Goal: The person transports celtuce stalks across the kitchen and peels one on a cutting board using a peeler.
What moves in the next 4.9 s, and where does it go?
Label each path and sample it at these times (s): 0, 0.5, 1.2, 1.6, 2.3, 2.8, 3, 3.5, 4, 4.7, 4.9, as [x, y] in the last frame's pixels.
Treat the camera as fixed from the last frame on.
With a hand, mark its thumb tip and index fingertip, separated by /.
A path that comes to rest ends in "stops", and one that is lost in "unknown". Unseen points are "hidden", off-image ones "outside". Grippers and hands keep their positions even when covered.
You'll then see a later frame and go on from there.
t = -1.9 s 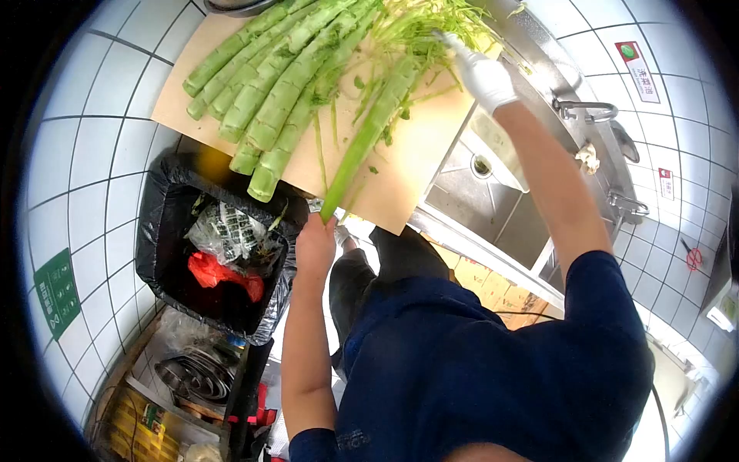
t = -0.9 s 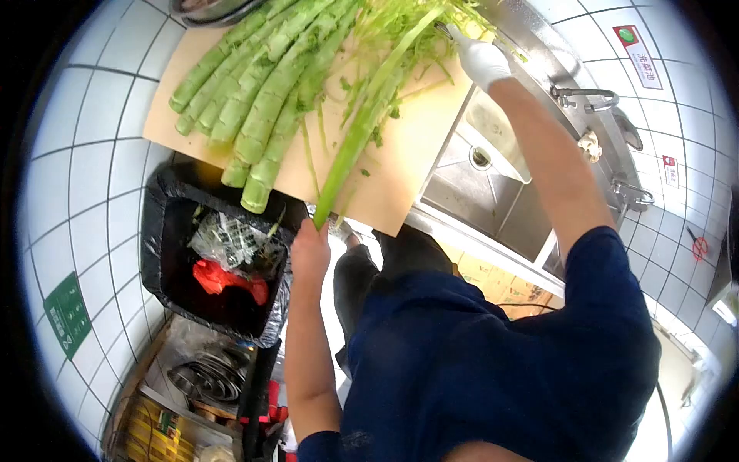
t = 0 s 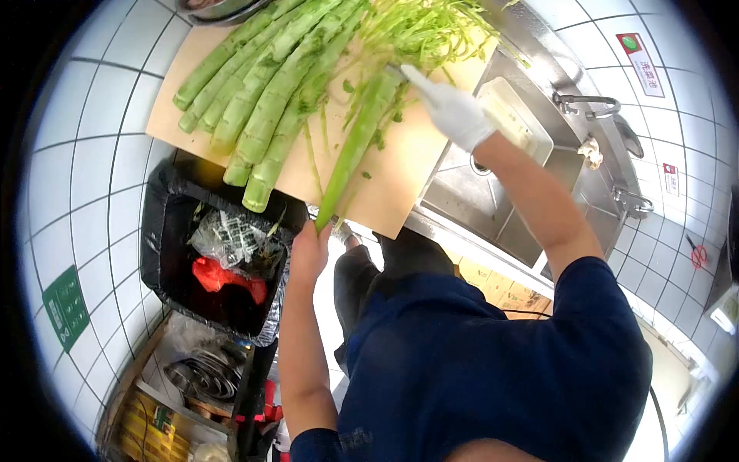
metal vegetable peeler: [401, 73] [336, 189] [353, 148] [330, 187] [448, 42] [440, 46] [417, 31] [366, 92] [413, 55] [345, 165] [319, 225]
right hand: [426, 97]/[406, 71] [374, 200]/[338, 186] [379, 169]/[357, 148] [373, 192]/[335, 186] [454, 65]/[445, 44] [437, 74]/[433, 53] [451, 61]/[430, 29] [391, 116]/[370, 89] [423, 86]/[414, 63] [376, 189]/[355, 159] [359, 237]/[327, 219]

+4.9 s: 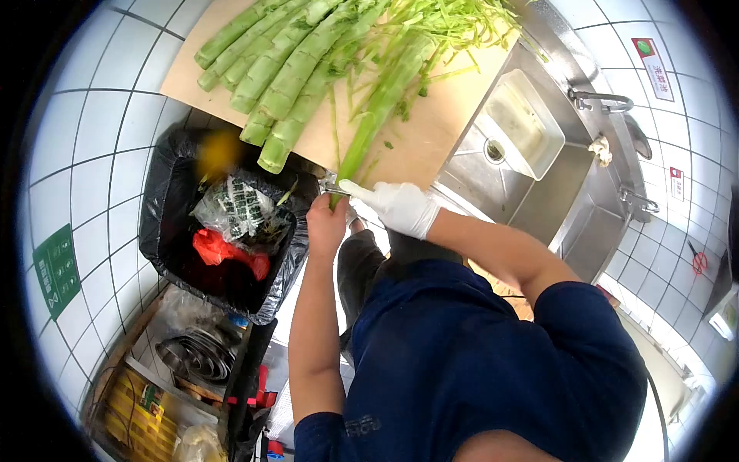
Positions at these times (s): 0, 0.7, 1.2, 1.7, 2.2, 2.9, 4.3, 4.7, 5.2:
metal vegetable peeler: [338, 189] [345, 179] [343, 174] [358, 155] [364, 146] [376, 115] [386, 105] [367, 126] [356, 157]
left hand: [345, 197]/[337, 198] [348, 195]/[341, 193] [347, 195]/[337, 198] [345, 198]/[336, 201] [348, 198]/[340, 201] [356, 187]/[343, 191] [362, 194]/[358, 199] [348, 191]/[334, 193] [348, 184]/[341, 193]
right hand: [379, 205]/[348, 183] [388, 187]/[352, 178] [382, 172]/[360, 153] [411, 154]/[374, 139] [401, 164]/[380, 146] [414, 137]/[381, 114] [417, 126]/[395, 100] [400, 142]/[373, 118] [399, 165]/[365, 146]

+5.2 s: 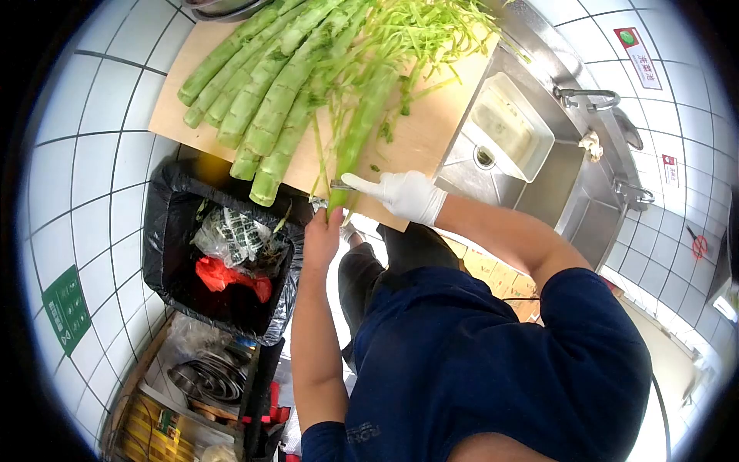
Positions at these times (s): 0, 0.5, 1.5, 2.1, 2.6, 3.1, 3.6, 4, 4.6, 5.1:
long green celtuce stalk: [353, 143] [351, 156] [350, 154] [351, 153] [351, 160] [350, 163] stops
metal vegetable peeler: [343, 185] [351, 159] [441, 48] [424, 50] [433, 55] [377, 100] [370, 108] [427, 56] [421, 70] [372, 112]
left hand: [339, 210]/[334, 219] [338, 215]/[335, 225] [333, 219]/[334, 233] [333, 210]/[341, 228] [333, 216]/[342, 235] [331, 223]/[342, 244] [344, 213]/[333, 213] [341, 227]/[330, 232] [343, 229]/[332, 236] [348, 215]/[328, 207]
right hand: [386, 189]/[351, 173] [392, 164]/[359, 148] [436, 89]/[427, 59] [450, 82]/[432, 53] [431, 88]/[426, 60] [408, 112]/[383, 91] [396, 134]/[375, 108] [444, 79]/[432, 49] [435, 100]/[419, 74] [400, 135]/[379, 109]

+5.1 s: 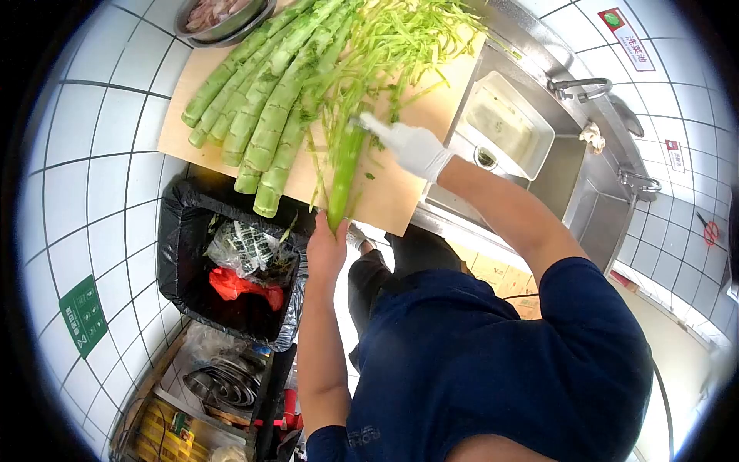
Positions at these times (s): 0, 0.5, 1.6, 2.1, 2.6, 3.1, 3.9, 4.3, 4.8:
long green celtuce stalk: [344, 177] [346, 187] [346, 194] [345, 194] [341, 199] [338, 191] [344, 195] stops
metal vegetable peeler: [360, 122] [368, 122] [359, 134] [366, 114] [355, 133] [396, 73] [346, 170] [361, 133] [361, 132]
left hand: [345, 222]/[326, 216] [343, 233]/[334, 234] [343, 236]/[336, 240] [343, 236]/[335, 241] [343, 230]/[341, 237] [337, 230]/[327, 236] [343, 232]/[343, 244] stops
right hand: [389, 142]/[367, 120] [407, 135]/[371, 117] [401, 143]/[361, 128] [407, 128]/[369, 112] [396, 147]/[356, 132] [417, 107]/[383, 82] [392, 178]/[350, 168] [403, 145]/[361, 132] [402, 145]/[363, 128]

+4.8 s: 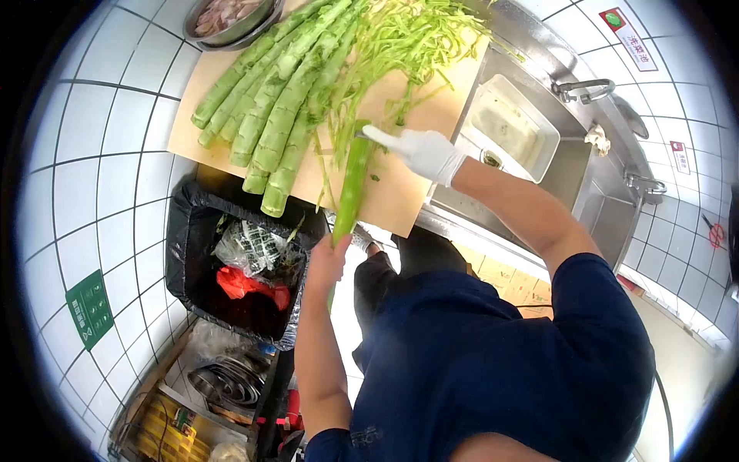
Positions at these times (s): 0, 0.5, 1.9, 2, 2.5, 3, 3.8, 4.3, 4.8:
metal vegetable peeler: [366, 134] [358, 125] [375, 107] [359, 147] [370, 111] [358, 143] [376, 103] [385, 90] [408, 69]
left hand: [349, 237]/[344, 249] [349, 233]/[336, 233] [352, 238]/[341, 234] [352, 232]/[347, 230] [348, 232]/[338, 233] stops
right hand: [406, 147]/[367, 131] [399, 140]/[360, 125] [414, 126]/[382, 107] [400, 156]/[361, 143] [409, 131]/[370, 110] [397, 153]/[361, 136] [416, 124]/[382, 103] [407, 113]/[384, 88] [400, 117]/[373, 98]

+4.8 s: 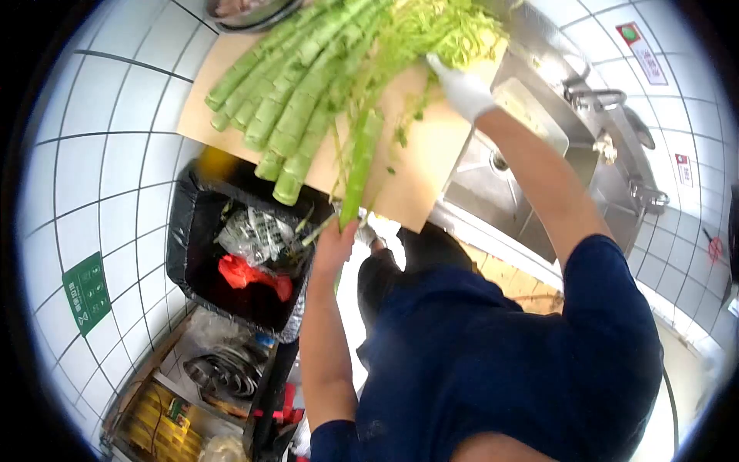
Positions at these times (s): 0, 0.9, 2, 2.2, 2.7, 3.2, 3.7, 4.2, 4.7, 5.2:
metal vegetable peeler: [433, 65] [372, 137] [357, 174] [362, 164] [347, 197] [364, 157] [382, 107] [450, 62] [419, 79] [383, 108]
right hand: [422, 112]/[396, 91] [415, 147]/[376, 131] [396, 186]/[358, 170] [402, 164]/[382, 140] [392, 200]/[352, 194] [404, 154]/[375, 135] [416, 123]/[382, 103] [455, 92]/[433, 65] [432, 117]/[404, 97] [418, 128]/[389, 102]

